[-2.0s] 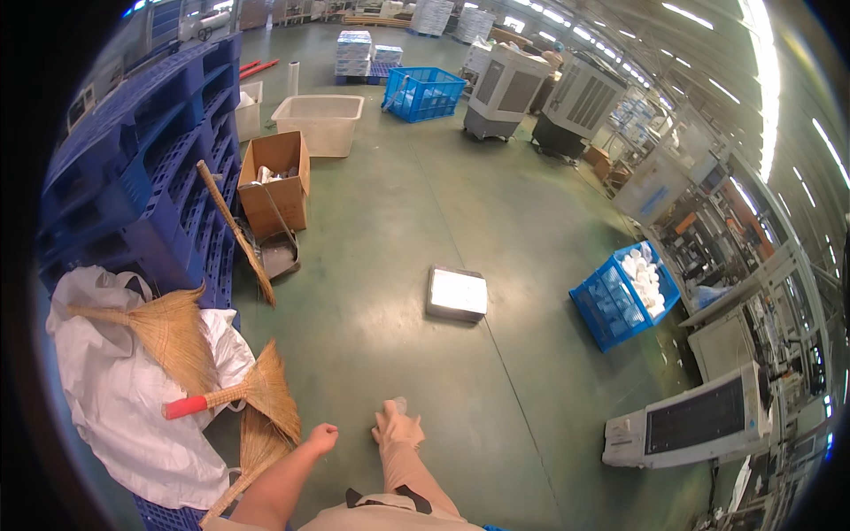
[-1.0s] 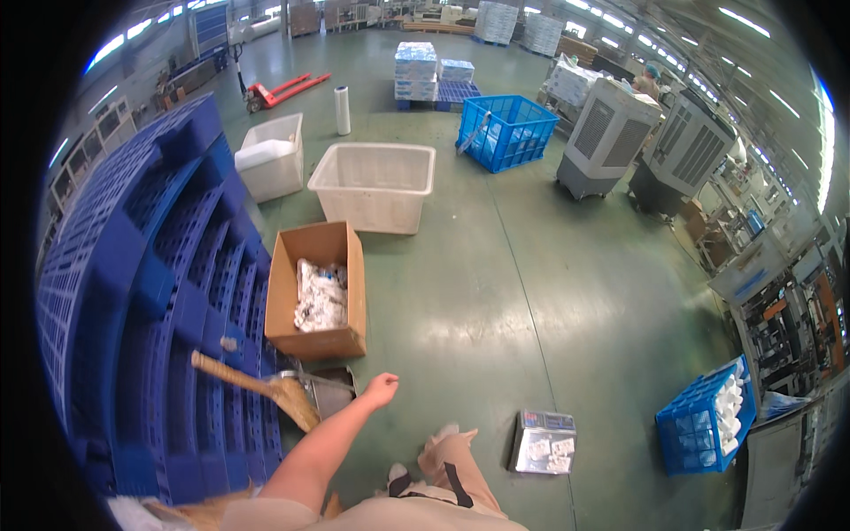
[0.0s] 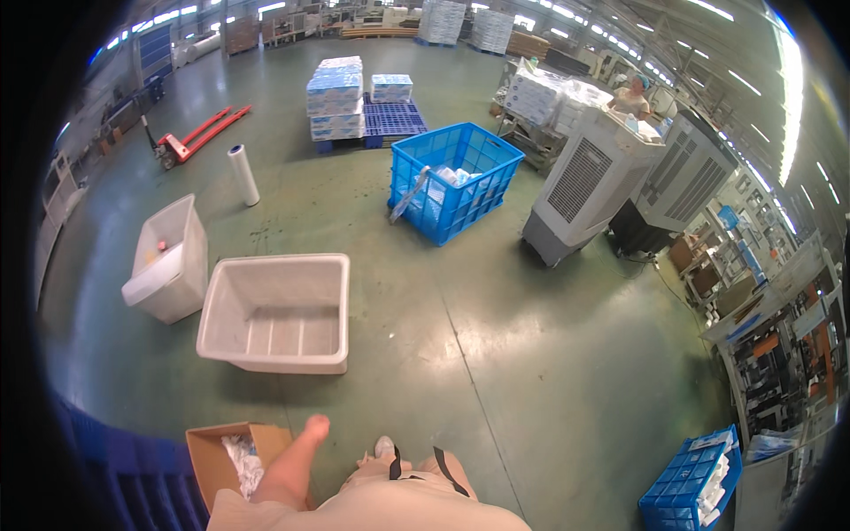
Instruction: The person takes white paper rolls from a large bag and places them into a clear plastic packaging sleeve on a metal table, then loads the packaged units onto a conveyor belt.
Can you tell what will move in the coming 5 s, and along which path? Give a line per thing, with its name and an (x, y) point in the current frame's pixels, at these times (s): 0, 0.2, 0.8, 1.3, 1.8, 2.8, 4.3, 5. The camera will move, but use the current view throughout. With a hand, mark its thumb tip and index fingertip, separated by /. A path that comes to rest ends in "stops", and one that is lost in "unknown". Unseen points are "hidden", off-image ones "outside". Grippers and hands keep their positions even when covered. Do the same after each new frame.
blue plastic crate of tissue packs: (453, 181) (453, 181) (453, 181) (453, 181) (453, 181) (452, 176) (452, 230) (452, 322)
blue crate lined with cardboard: hidden hidden hidden hidden (547, 348) (567, 321) stops
left hand: (327, 420)/(330, 426) (360, 328)/(360, 328) (374, 317)/(374, 321) (407, 191)/(402, 192) (397, 191)/(383, 186) (405, 174)/(402, 175) (429, 252)/(428, 249) (438, 386)/(431, 380)
right hand: (414, 441)/(414, 439) (435, 377)/(434, 377) (498, 282)/(496, 285) (609, 308)/(604, 316) (643, 240)/(638, 246) (413, 255)/(408, 260) (248, 455)/(244, 448) (249, 502)/(247, 498)

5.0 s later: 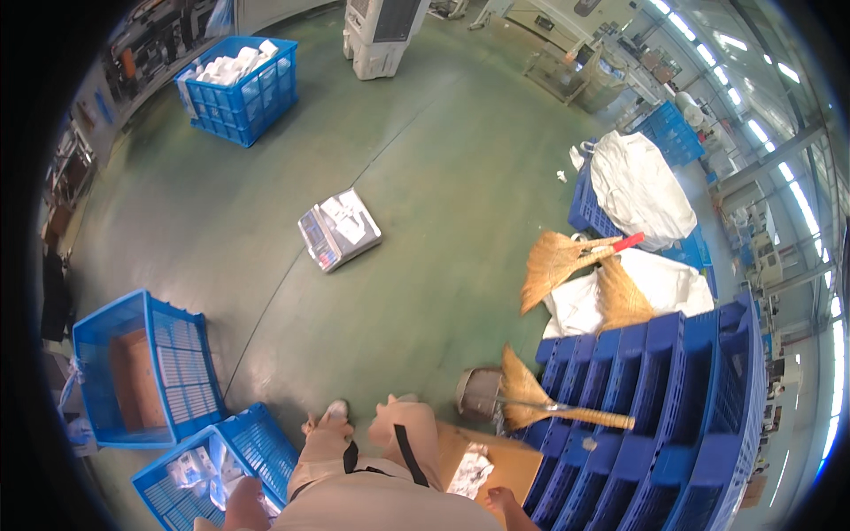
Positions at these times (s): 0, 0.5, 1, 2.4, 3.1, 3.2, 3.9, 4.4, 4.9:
blue plastic crate of tissue packs: (219, 475) (290, 444) (377, 349) (543, 141) (561, 119) (564, 118) (599, 106) (610, 93) (615, 95)
left hand: (259, 472)/(262, 479) (329, 432)/(333, 438) (410, 330)/(413, 334) (549, 143)/(550, 147) (567, 120)/(567, 123) (570, 120)/(570, 122) (598, 109)/(596, 114) (612, 102)/(612, 106) (631, 106)/(629, 111)
right hand: (485, 490)/(484, 492) (581, 307)/(578, 309) (595, 263)/(595, 268) (627, 156)/(626, 159) (629, 141)/(629, 142) (631, 139)/(631, 140) (627, 90)/(625, 91) (622, 83)/(620, 84) (620, 94)/(619, 95)

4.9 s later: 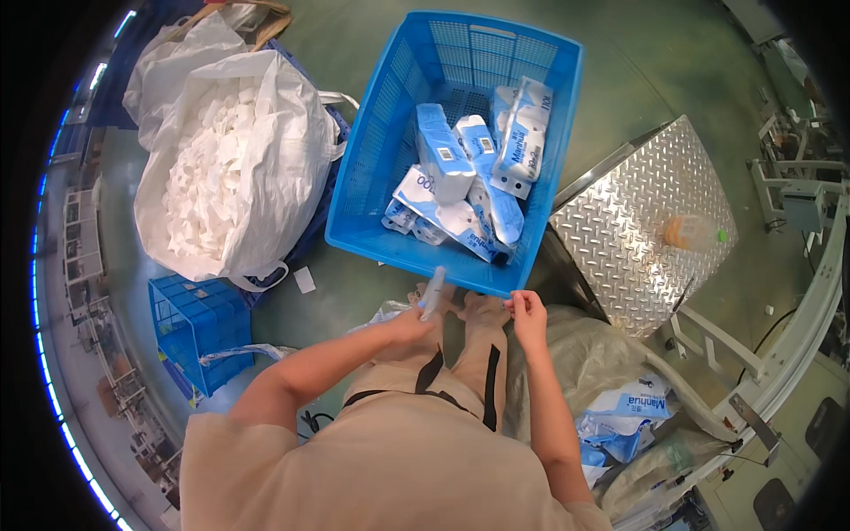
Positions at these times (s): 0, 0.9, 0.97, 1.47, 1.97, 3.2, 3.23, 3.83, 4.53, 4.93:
blue plastic crate of tissue packs: (454, 146) (467, 172) stops
white and blue plastic tissue pack: (444, 151) (445, 151) (444, 150) (418, 190) (421, 263) (638, 264) (628, 258) (630, 257) (629, 250) (634, 248)
thin dark utility knife: hidden hidden hidden hidden hidden hidden hidden (674, 289) (657, 271) (641, 254)
left hand: (436, 320)/(424, 305) (459, 185)/(434, 159) (456, 183)/(430, 159) (395, 187)/(395, 196) (377, 376)/(374, 309) (575, 200)/(555, 193) (573, 199)/(549, 188) (563, 194)/(557, 194) (566, 183)/(560, 187) (572, 185)/(565, 190)
right hand: (514, 300)/(513, 297) (466, 374)/(487, 361) (466, 374)/(488, 361) (479, 326)/(493, 319) (449, 290)/(447, 269) (623, 279)/(621, 280) (628, 282)/(622, 275) (667, 304)/(671, 306) (668, 290)/(669, 274) (653, 277)/(645, 249)

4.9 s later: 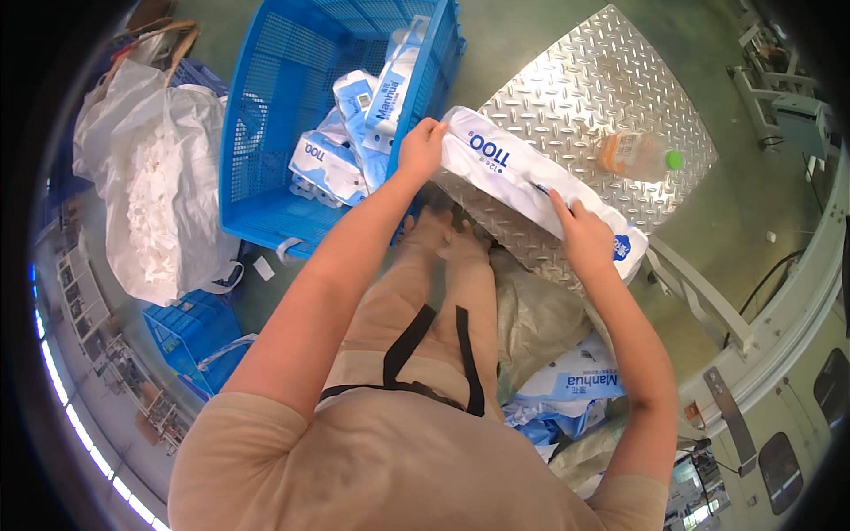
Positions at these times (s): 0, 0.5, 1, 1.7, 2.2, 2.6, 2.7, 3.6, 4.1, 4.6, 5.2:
white and blue plastic tissue pack: (542, 189) (547, 194) (532, 191) (526, 218) (533, 215) (534, 213) (537, 215) (583, 268) stops
thin dark utility knife: (551, 196) (670, 250) (657, 232) (640, 209) stops
white paper roll: hidden hidden hidden (555, 202) (553, 195) (594, 297) (610, 323) (679, 501) (666, 451) (763, 461) hidden
white paper roll: hidden hidden hidden (528, 217) (527, 213) (633, 303) (647, 337) (653, 479) (673, 461) (666, 463) hidden
left hand: (443, 123)/(440, 131) (526, 209)/(539, 176) (528, 219)/(535, 214) (477, 259)/(476, 252) (496, 196)/(546, 172) (495, 186)/(540, 175) (504, 173)/(537, 168) (674, 508)/(703, 463) (706, 474)/(714, 432) (654, 490)/(686, 496) (470, 196)/(491, 176)
right hand: (574, 225)/(552, 189) (674, 265)/(672, 257) (631, 204)/(647, 190) (605, 205)/(607, 210) (524, 226)/(556, 177) (659, 353)/(650, 321) (665, 394)/(655, 359) (631, 522)/(658, 513) (662, 470)/(658, 464) (659, 521)/(682, 493) (681, 443)/(683, 437)

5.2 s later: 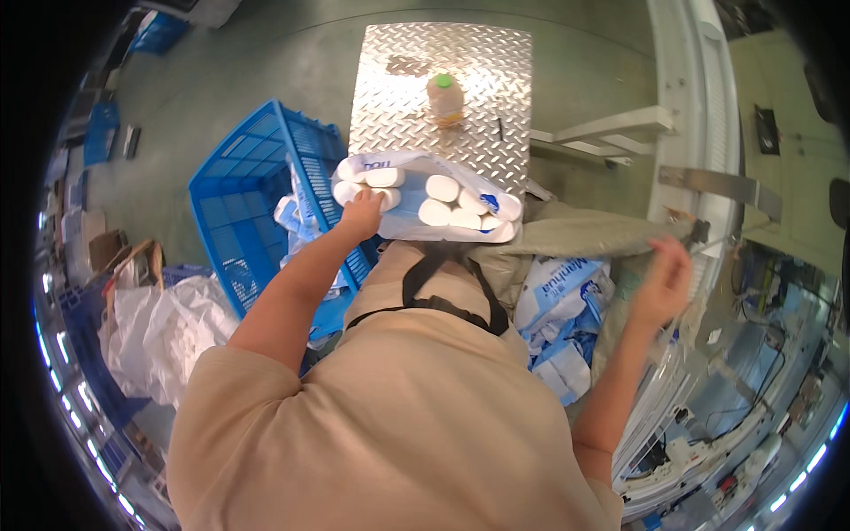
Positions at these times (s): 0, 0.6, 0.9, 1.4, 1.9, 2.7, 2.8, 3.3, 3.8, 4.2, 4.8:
white paper roll: (442, 187) (446, 186) (441, 194) (436, 183) (725, 260) (724, 191) (724, 191) hidden hidden hidden hidden
white paper roll: (434, 212) (437, 212) (430, 220) (428, 213) (739, 299) (738, 283) (730, 300) (652, 270) (643, 286) (643, 285) (738, 289)
left hand: (377, 219)/(380, 197) (389, 213)/(404, 169) (396, 192)/(401, 172) (390, 203)/(408, 177) (377, 217)/(392, 162) (393, 218)/(406, 169) (447, 204)/(446, 189) (611, 288)/(622, 270) (599, 290)/(602, 276) (590, 299)/(577, 284) (562, 306)/(552, 306)
right hand: (664, 249)/(663, 243) (436, 226)/(435, 193) (426, 227)/(426, 199) (454, 232)/(440, 199) (736, 331)/(741, 316) (749, 305)/(741, 297) (738, 325)/(734, 317) (668, 316)/(686, 286) (638, 333)/(678, 309) (661, 329)/(675, 302) (723, 313)/(755, 303)

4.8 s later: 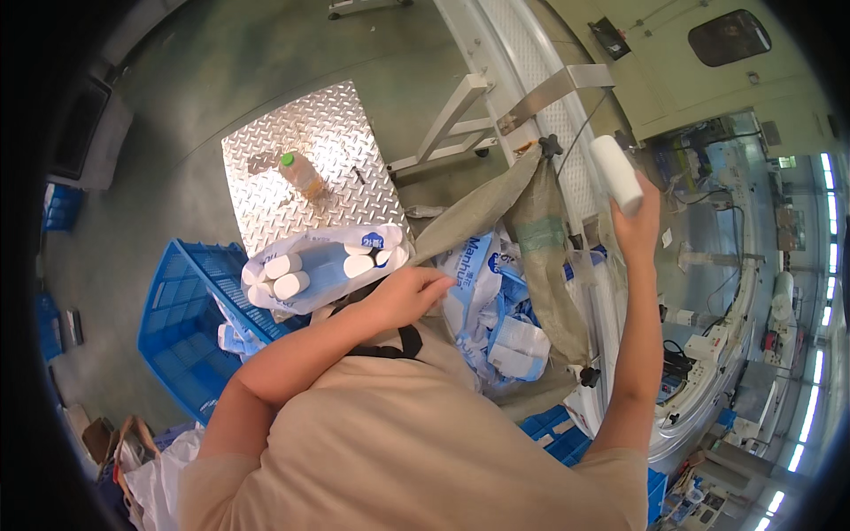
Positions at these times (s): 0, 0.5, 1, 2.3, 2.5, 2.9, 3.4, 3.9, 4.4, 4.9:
white paper roll: (359, 244) (359, 244) (352, 253) (550, 127) (550, 127) (550, 127) hidden hidden hidden hidden
white paper roll: (359, 265) (359, 265) (358, 275) (620, 169) (610, 206) (561, 179) (561, 179) hidden hidden hidden
pair of white paper rolls: (287, 275) (290, 277) (297, 275) (350, 218) (354, 225) (415, 243) (631, 203) (591, 191) hidden hidden
left hand: (451, 286)/(448, 293) (298, 300)/(291, 269) (295, 302)/(300, 261) (274, 245)/(326, 218) (277, 252)/(332, 216) (377, 264)/(390, 220) (331, 240)/(340, 225) (299, 259)/(307, 254) (288, 284)/(289, 272) (303, 297)/(296, 265)
right hand: (618, 204)/(640, 172) (386, 264)/(382, 251) (383, 289)/(354, 260) (640, 188)/(621, 181) (631, 209)/(618, 203) (473, 252)/(482, 185) (661, 214)/(641, 207) (618, 197)/(604, 200) (363, 269)/(360, 254) (392, 263)/(370, 233)

